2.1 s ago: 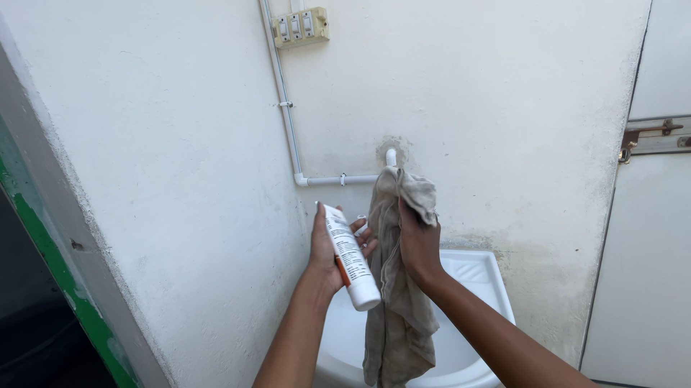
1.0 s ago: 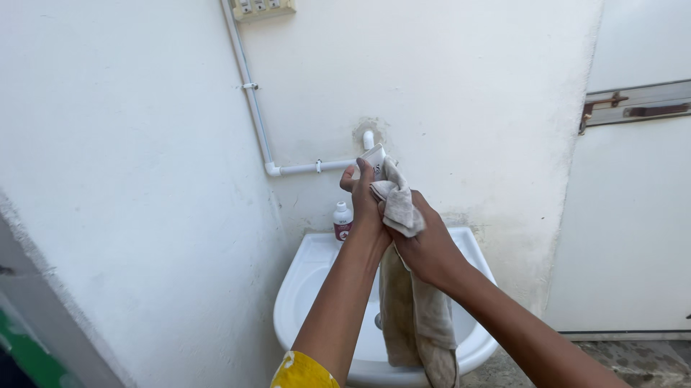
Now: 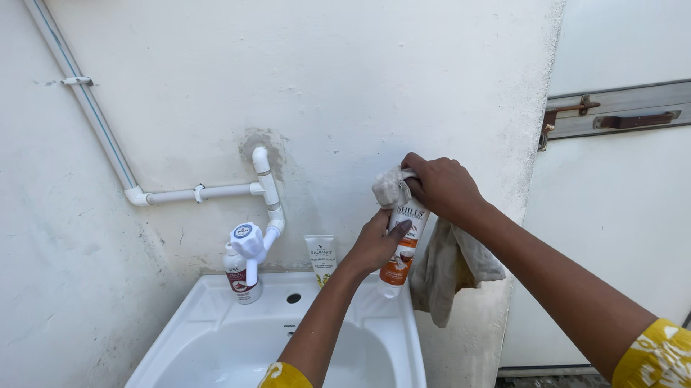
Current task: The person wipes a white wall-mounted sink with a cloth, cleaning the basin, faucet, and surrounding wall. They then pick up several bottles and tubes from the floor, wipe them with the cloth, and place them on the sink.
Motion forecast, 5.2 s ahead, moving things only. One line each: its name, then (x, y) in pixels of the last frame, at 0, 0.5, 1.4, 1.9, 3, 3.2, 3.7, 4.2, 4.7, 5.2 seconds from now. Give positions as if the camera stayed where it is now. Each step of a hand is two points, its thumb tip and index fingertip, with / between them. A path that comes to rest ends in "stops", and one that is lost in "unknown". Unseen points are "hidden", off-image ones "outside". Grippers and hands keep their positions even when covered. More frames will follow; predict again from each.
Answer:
grey cloth: (445, 253) (423, 268) (427, 269) (429, 271) (433, 276) (431, 276) (427, 277) (422, 277) (406, 277) (396, 282)
white and orange face wash tube: (402, 246) (370, 253) (389, 261) (390, 260) (391, 263) (392, 275) (387, 274) (381, 278) (349, 269) (339, 274)
white tube with yellow-green print: (322, 260) (332, 266) (364, 265) (363, 264) (364, 265) (364, 265) (371, 263) hidden hidden hidden
left hand: (406, 223)/(402, 213) (340, 251)/(339, 226) (361, 243)/(364, 237) (353, 237)/(363, 232) (358, 244)/(362, 231) (357, 232)/(365, 232) (367, 237)/(376, 220) (361, 230)/(366, 226) (332, 229)/(338, 224) (325, 233)/(332, 228)
right hand: (408, 181)/(408, 168) (373, 240)/(368, 224) (400, 241)/(391, 232) (401, 242)/(394, 229) (404, 242)/(395, 228) (403, 245)/(393, 234) (399, 249)/(386, 234) (394, 244)/(384, 236) (364, 240)/(357, 233) (348, 246)/(344, 240)

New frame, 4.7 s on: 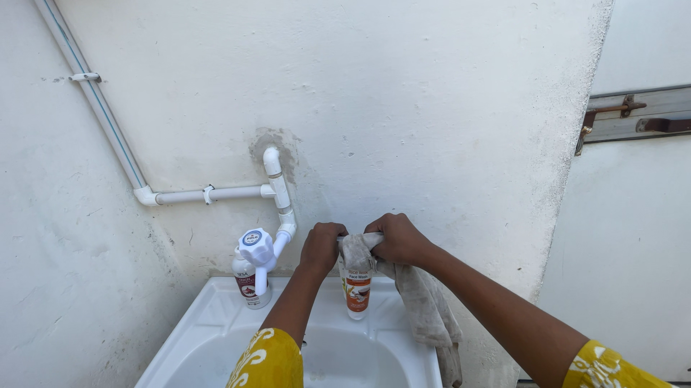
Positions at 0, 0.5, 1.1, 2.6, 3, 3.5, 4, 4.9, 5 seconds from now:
grey cloth: (419, 296) (407, 301) (408, 301) outside outside outside outside (168, 384) (197, 370)
white and orange face wash tube: (357, 285) (346, 290) (342, 293) hidden hidden hidden hidden (315, 278) (315, 278)
small orange bottle with purple cap: hidden hidden hidden outside outside hidden hidden (113, 339) (148, 322)
left hand: (340, 240)/(346, 234) (333, 243)/(340, 238) (323, 240)/(335, 233) outside outside outside outside (128, 307)/(160, 311) (163, 301)/(184, 304)
right hand: (374, 253)/(367, 245) (356, 260)/(353, 252) (359, 262)/(350, 242) outside outside outside outside (144, 295)/(159, 311) (181, 278)/(197, 304)

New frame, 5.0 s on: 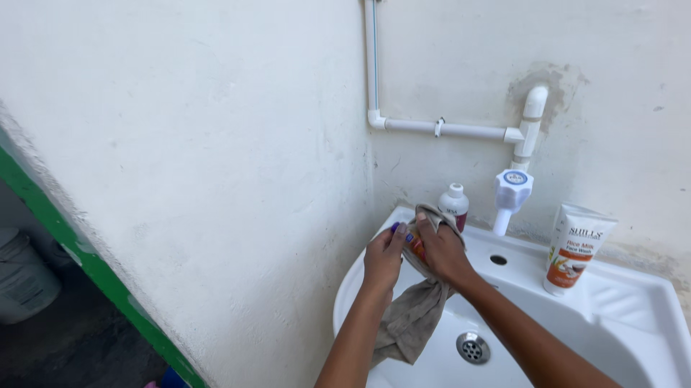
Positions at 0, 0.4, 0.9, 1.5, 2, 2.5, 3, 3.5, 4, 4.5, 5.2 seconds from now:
grey cloth: (419, 296) (478, 273) (491, 311) (518, 324) (512, 318) (307, 300) outside outside outside outside outside
small orange bottle with purple cap: (411, 241) (442, 215) (455, 249) (448, 252) (446, 248) (439, 230) stops
left hand: (404, 228)/(411, 236) (440, 211)/(433, 203) (449, 250)/(457, 253) (457, 260)/(446, 244) (450, 260)/(432, 240) (253, 270)/(308, 269) outside outside outside outside outside
right hand: (421, 212)/(418, 240) (478, 197)/(465, 218) (473, 250)/(484, 263) (477, 270)/(499, 292) (461, 271)/(483, 287) (250, 280)/(278, 287) outside outside outside outside outside

